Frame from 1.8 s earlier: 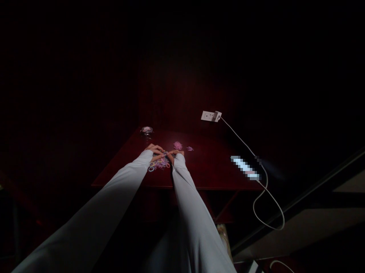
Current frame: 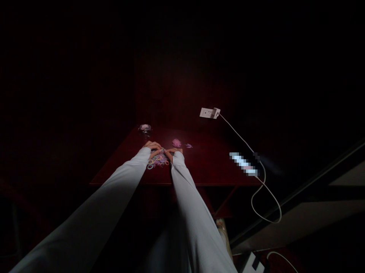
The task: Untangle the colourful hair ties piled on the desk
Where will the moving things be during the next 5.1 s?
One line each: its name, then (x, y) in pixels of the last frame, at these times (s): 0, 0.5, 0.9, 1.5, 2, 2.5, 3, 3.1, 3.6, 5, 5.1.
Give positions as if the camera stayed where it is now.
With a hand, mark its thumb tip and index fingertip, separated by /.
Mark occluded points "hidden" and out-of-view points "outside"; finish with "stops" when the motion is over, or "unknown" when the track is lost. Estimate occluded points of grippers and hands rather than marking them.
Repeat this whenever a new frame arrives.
small purple hair tie: hidden hidden hidden hidden hidden hidden (165, 151) (164, 151) (164, 151) (189, 145) (189, 145)
right hand: (164, 151)/(163, 153) (164, 152)/(163, 156) (165, 152)/(164, 155) (166, 151)/(166, 155) (165, 151)/(164, 155) (166, 152)/(164, 155) (165, 151)/(164, 153) (164, 151)/(163, 153) (164, 151)/(163, 153) (191, 144)/(191, 144) (189, 145)/(188, 143)

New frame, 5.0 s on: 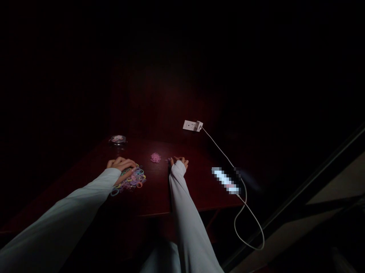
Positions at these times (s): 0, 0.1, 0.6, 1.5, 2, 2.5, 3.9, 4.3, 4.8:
small purple hair tie: (169, 159) (169, 160) (160, 161) (170, 161) stops
left hand: (134, 167)/(136, 169) (134, 166)/(136, 168) (127, 158)/(127, 162) (131, 164)/(132, 166) (131, 162)/(132, 165) (132, 163)/(132, 167) (131, 166)/(132, 169) (131, 166)/(133, 170) (132, 168)/(132, 171)
right hand: (172, 158)/(172, 157) (169, 159)/(169, 156) (161, 163)/(160, 159) (136, 172)/(135, 171) (137, 167)/(137, 167) (139, 164)/(138, 165) (139, 169)/(137, 170) (136, 173)/(136, 170) (137, 171)/(136, 172)

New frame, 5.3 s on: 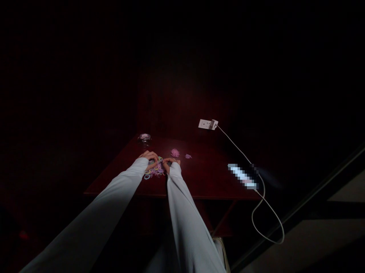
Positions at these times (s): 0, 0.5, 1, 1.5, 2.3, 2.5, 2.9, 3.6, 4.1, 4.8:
small purple hair tie: hidden hidden hidden hidden (158, 162) (160, 163) (180, 157) (188, 156) stops
left hand: (158, 161)/(155, 163) (157, 158)/(155, 161) (157, 158)/(155, 161) (157, 159)/(156, 163) (157, 160)/(157, 163) (158, 160)/(156, 163) (157, 159)/(157, 163) (155, 154)/(156, 159) (154, 155)/(154, 159) (152, 160)/(155, 161)
right hand: (163, 162)/(162, 162) (161, 161)/(160, 161) (160, 161)/(160, 162) (160, 161)/(161, 162) (158, 161)/(159, 161) (159, 162)/(159, 163) (180, 157)/(178, 158) (193, 153)/(190, 155) (159, 161)/(159, 159) (162, 161)/(162, 162)

